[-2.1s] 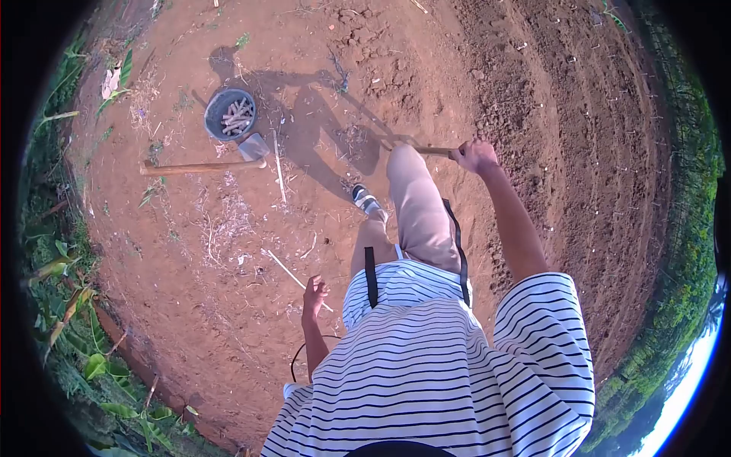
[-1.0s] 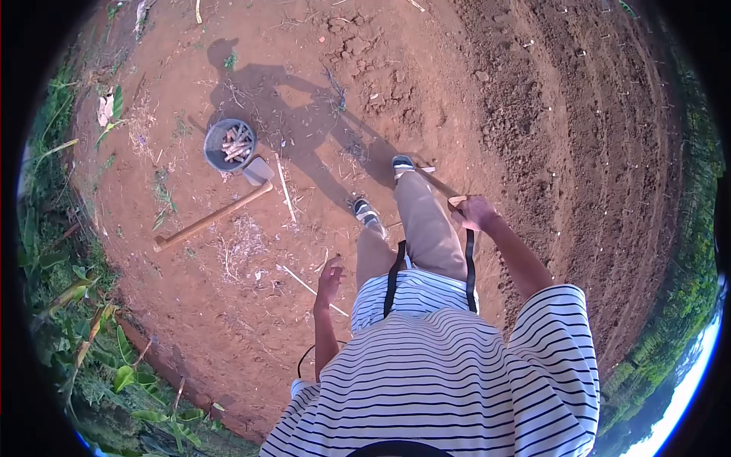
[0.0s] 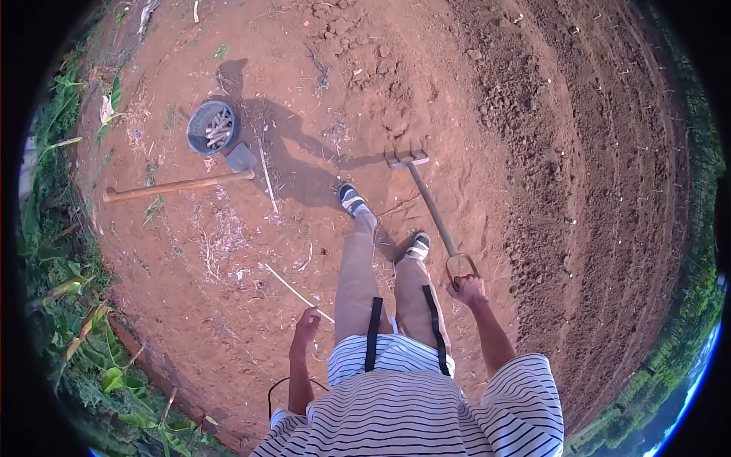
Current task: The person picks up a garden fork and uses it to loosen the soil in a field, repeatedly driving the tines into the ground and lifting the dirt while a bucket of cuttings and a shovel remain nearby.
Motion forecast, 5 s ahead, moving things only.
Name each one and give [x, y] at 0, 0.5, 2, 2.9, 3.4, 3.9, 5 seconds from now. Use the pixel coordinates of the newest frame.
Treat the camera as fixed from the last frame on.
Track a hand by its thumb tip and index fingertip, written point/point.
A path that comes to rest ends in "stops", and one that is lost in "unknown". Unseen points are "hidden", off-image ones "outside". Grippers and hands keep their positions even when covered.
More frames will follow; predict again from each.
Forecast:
garden fork with D-handle: [432, 208] [442, 216] [453, 53] [388, 94] [413, 154] [428, 198] [419, 209]
left hand: [318, 317]/[315, 309] [344, 355]/[340, 348] [317, 303]/[315, 298] [329, 340]/[325, 335] [339, 346]/[338, 340] [321, 361]/[319, 356] [334, 393]/[325, 388]
right hand: [452, 282]/[459, 283] [462, 283]/[467, 275] [639, 21]/[614, 46] [394, 84]/[408, 85] [432, 180]/[446, 175] [449, 258]/[458, 256] [418, 195]/[438, 182]

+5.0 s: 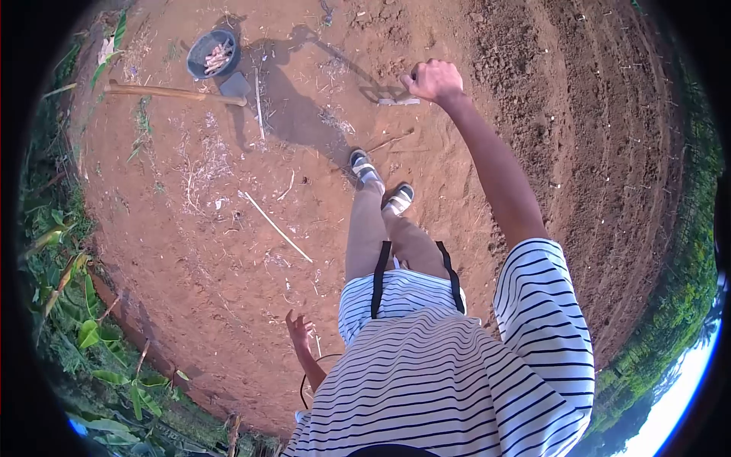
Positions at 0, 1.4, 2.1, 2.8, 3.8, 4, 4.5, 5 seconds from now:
garden fork with D-handle: [405, 94] [422, 78] [402, 116] [421, 175] [507, 238] [446, 184] [431, 170] [434, 162]
left hand: [300, 314]/[291, 310] [297, 193]/[293, 191] [276, 273]/[274, 267] [324, 296]/[321, 291] [328, 305]/[325, 300] [329, 316]/[325, 310] [339, 320]/[337, 315] [309, 277]/[308, 271]
right hand: [405, 76]/[424, 75] [434, 107]/[442, 114] [422, 131]/[438, 135] [430, 246]/[437, 247] [604, 197]/[604, 159] [477, 171]/[489, 162] [451, 173]/[462, 168] [452, 175]/[466, 173]

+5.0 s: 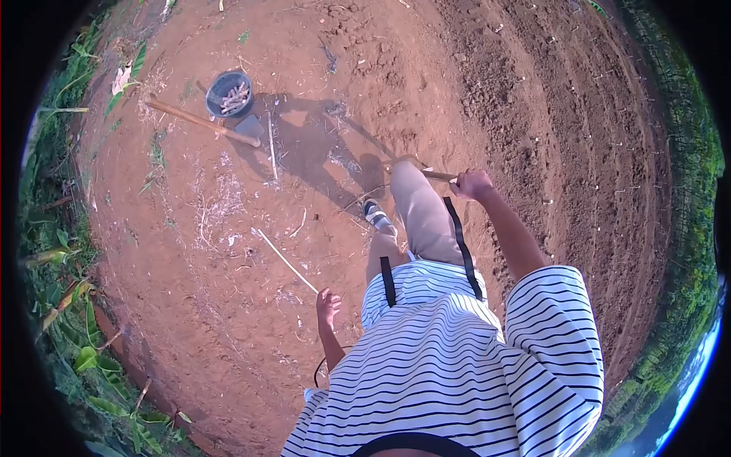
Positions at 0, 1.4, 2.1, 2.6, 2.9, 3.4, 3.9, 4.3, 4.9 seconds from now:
garden fork with D-handle: [437, 176] [435, 176] [443, 234] [451, 229] [473, 226] [485, 245] [447, 229] [447, 225] [459, 211]
left hand: [330, 292]/[329, 289] [314, 293]/[311, 286] [360, 342]/[356, 338] [375, 356]/[370, 352] [372, 359]/[368, 353] [370, 371]/[366, 367] [382, 367]/[378, 363] [352, 337]/[347, 332] [363, 311]/[360, 307]
right hand: [454, 184]/[465, 183] [451, 185]/[463, 184] [458, 294]/[461, 292] [468, 280]/[471, 270] [482, 209]/[494, 195] [501, 225]/[507, 222] [451, 233]/[460, 223] [456, 240]/[464, 235] [468, 231]/[476, 232]

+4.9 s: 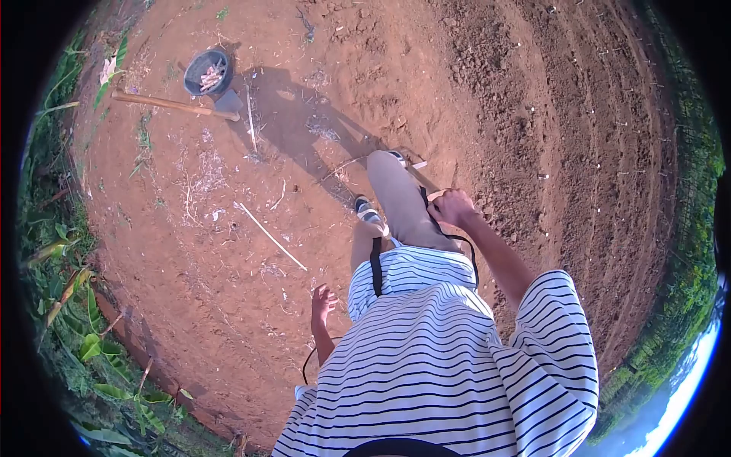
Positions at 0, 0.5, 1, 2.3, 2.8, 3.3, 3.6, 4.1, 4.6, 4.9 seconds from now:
garden fork with D-handle: [424, 182] [417, 179] [429, 212] [471, 273] [434, 248] [415, 237] [422, 245] [429, 226] [402, 209] [408, 242]
left hand: [327, 287]/[326, 283] [301, 269]/[298, 260] [320, 348]/[318, 344] [387, 362]/[384, 357] [364, 374]/[360, 369] [349, 369]/[345, 364] [330, 348]/[326, 342] [338, 318]/[334, 313] [322, 333]/[317, 326] [344, 362]/[341, 357]
right hand: [433, 204]/[445, 206] [428, 190]/[441, 183] [438, 223]/[446, 224] [489, 255]/[495, 235] [457, 227]/[468, 222] [428, 239]/[442, 230] [434, 262]/[442, 254] [436, 249]/[442, 243] [380, 198]/[394, 191] [404, 258]/[414, 246]

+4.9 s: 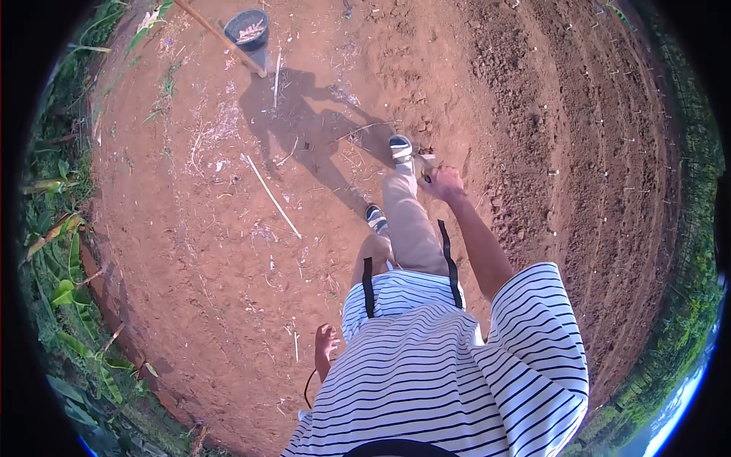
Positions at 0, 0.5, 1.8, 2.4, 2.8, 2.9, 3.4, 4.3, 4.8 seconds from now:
garden fork with D-handle: [425, 165] [428, 216] [435, 193] [441, 184] [448, 181] [450, 175] [437, 151] [445, 213] [441, 234]
left hand: [326, 326]/[324, 322] [312, 329]/[310, 325] [319, 330]/[314, 323] [321, 293]/[319, 287] [331, 284]/[328, 279] [333, 275]/[330, 270] [322, 260]/[317, 256] [344, 354]/[340, 349] [356, 359]/[353, 356]
right hand: [419, 179]/[430, 174] [425, 280]/[430, 275] [457, 193]/[468, 189] [456, 193]/[470, 194] [457, 198]/[469, 203] [460, 195]/[470, 200] [443, 137]/[455, 139] [453, 253]/[457, 256] [450, 297]/[454, 299]

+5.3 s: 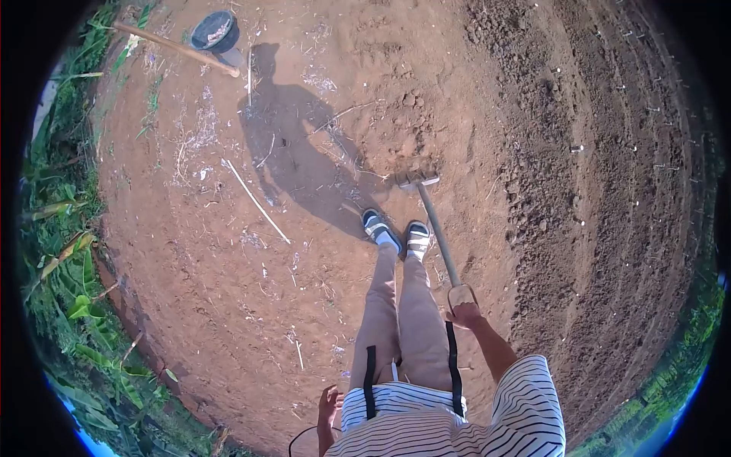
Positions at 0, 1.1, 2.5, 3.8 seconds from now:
garden fork with D-handle: [439, 233] [426, 157] outside [418, 289]
left hand: [337, 391]/[336, 386] [350, 393]/[347, 387] [318, 388]/[318, 381] [309, 367]/[307, 358]
right hand: [447, 314]/[460, 314] [426, 99]/[452, 104] unknown

